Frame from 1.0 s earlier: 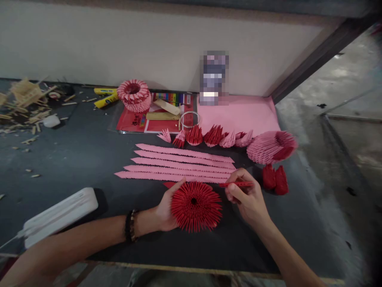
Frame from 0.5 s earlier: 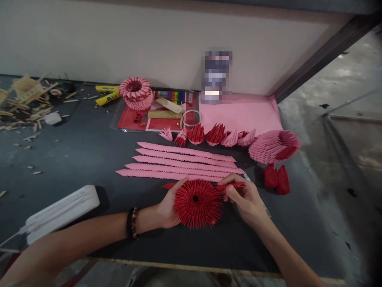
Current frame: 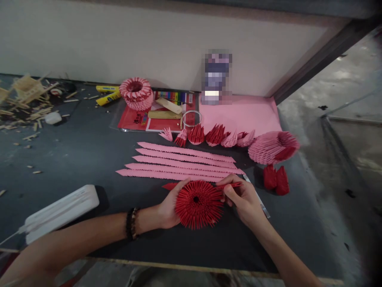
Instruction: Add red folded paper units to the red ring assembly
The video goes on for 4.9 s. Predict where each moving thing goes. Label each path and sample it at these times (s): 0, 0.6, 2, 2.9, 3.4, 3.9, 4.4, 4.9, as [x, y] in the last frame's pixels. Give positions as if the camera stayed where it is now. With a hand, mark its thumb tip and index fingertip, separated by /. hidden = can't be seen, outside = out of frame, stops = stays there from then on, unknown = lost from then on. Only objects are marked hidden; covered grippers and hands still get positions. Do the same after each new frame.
stack of red folded paper units: [232, 186] [233, 186] [227, 186] [239, 192] stops
left hand: [191, 181]/[207, 184] [192, 181]/[208, 184] [194, 181]/[210, 184] [191, 182]/[209, 183] [192, 182]/[209, 183] [195, 182]/[211, 186] [195, 183]/[209, 188] [198, 185]/[209, 190]

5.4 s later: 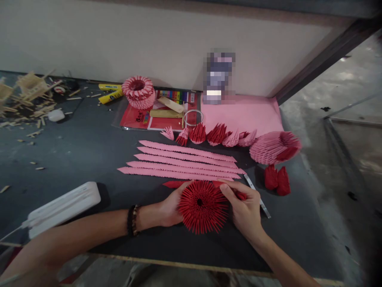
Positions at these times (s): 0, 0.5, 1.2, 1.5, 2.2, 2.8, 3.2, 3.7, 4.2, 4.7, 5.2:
red origami ring assembly: [203, 207] [204, 209] [204, 202] [202, 200] [201, 198] [201, 200] [204, 205] [205, 212] [203, 205] [202, 203] [202, 202]
stack of red folded paper units: [239, 194] [238, 192] [239, 190] [240, 191] [240, 189] [240, 184] [240, 188] [240, 199] [237, 192] [235, 185] [230, 185]
left hand: [198, 184]/[213, 184] [199, 184]/[214, 187] [194, 177]/[211, 180] [193, 177]/[210, 178] [187, 172]/[213, 179] [194, 178]/[210, 175] [199, 181]/[211, 179] [203, 185]/[215, 187] [197, 180]/[211, 184] [194, 181]/[208, 186] [195, 179]/[211, 182]
right hand: [220, 187]/[218, 182] [219, 187]/[216, 187] [221, 184]/[218, 188] [220, 187]/[220, 190] [234, 181]/[227, 189] [239, 177]/[234, 182] [230, 188]/[225, 183] [218, 189]/[216, 191] unknown

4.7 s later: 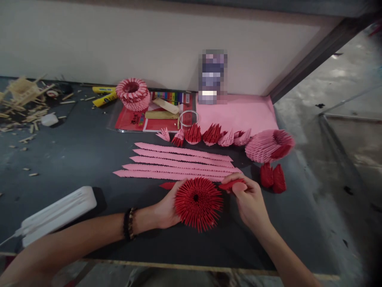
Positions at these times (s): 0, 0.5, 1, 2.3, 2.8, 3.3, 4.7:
stack of red folded paper units: [231, 184] [226, 184] [228, 185] [233, 185] [237, 189] [241, 190] [225, 180]
right hand: [233, 183]/[223, 184] [225, 181]/[218, 182] [223, 183]/[218, 182] [229, 185]/[229, 179] [223, 184]/[221, 184] [229, 182]/[225, 190] [227, 180]/[222, 176]

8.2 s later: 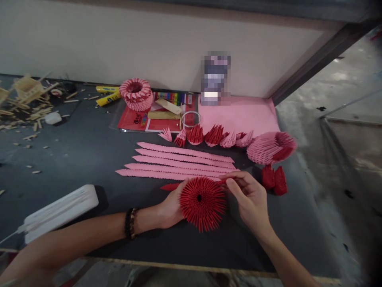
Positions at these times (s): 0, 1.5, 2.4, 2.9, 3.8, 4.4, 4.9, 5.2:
stack of red folded paper units: [226, 182] [238, 185] [244, 190] [236, 192] [236, 186] [237, 187] [222, 182] [223, 183]
left hand: [195, 182]/[207, 185] [195, 181]/[209, 183] [192, 177]/[211, 182] [192, 179]/[210, 187] [192, 177]/[210, 182] [185, 173]/[211, 184] [193, 180]/[211, 192] [193, 180]/[211, 194]
right hand: [229, 181]/[226, 178] [228, 183]/[225, 183] [243, 178]/[239, 185] [237, 178]/[232, 185] [227, 181]/[222, 183] [223, 186]/[222, 183] [223, 181]/[223, 183] [225, 180]/[224, 183]

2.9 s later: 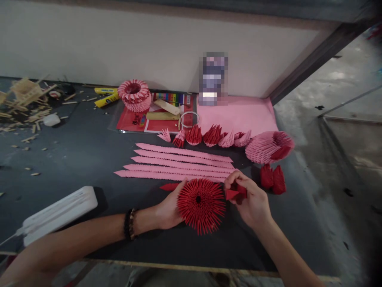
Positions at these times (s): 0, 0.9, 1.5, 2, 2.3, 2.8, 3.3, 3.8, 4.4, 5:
stack of red folded paper units: [235, 192] [235, 185] [236, 186] [221, 182] [222, 183] [223, 184] [228, 184] [227, 186] [228, 187] [234, 192]
left hand: [191, 179]/[209, 187] [191, 177]/[209, 182] [184, 174]/[210, 184] [192, 180]/[210, 192] [192, 180]/[211, 194] [192, 181]/[211, 194] [192, 181]/[211, 195] [193, 181]/[211, 194] [195, 182]/[211, 187] [195, 182]/[211, 194]
right hand: [236, 178]/[231, 185] [226, 181]/[221, 183] [222, 186]/[221, 183] [222, 181]/[221, 183] [223, 180]/[223, 183] [222, 181]/[222, 183] [220, 184]/[218, 182] [221, 182]/[216, 180] [220, 185]/[219, 184] [216, 189]/[216, 191]

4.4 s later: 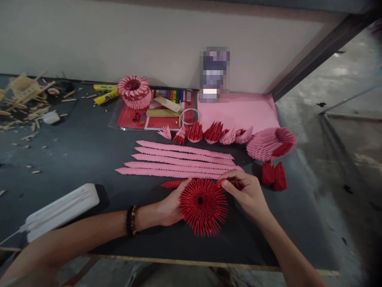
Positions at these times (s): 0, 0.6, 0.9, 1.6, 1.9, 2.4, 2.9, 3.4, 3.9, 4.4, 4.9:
stack of red folded paper units: [229, 183] [235, 189] [234, 190] [236, 169] [230, 174] [229, 180] [224, 182] [223, 182] [221, 183] [230, 186] [223, 187]
left hand: [196, 179]/[212, 184] [196, 179]/[212, 191] [198, 179]/[214, 192] [192, 178]/[214, 184] [190, 174]/[219, 192] [195, 179]/[214, 187] [196, 180]/[217, 193] [195, 178]/[216, 190] [195, 178]/[214, 188] stops
right hand: [221, 181]/[220, 181] [217, 186]/[217, 188] [216, 186]/[215, 187] [238, 171]/[230, 164] [227, 176]/[223, 168] [227, 181]/[225, 176] [222, 181]/[219, 178] [221, 181]/[218, 178] [223, 181]/[216, 176] [219, 184]/[219, 184] [219, 185]/[217, 183]

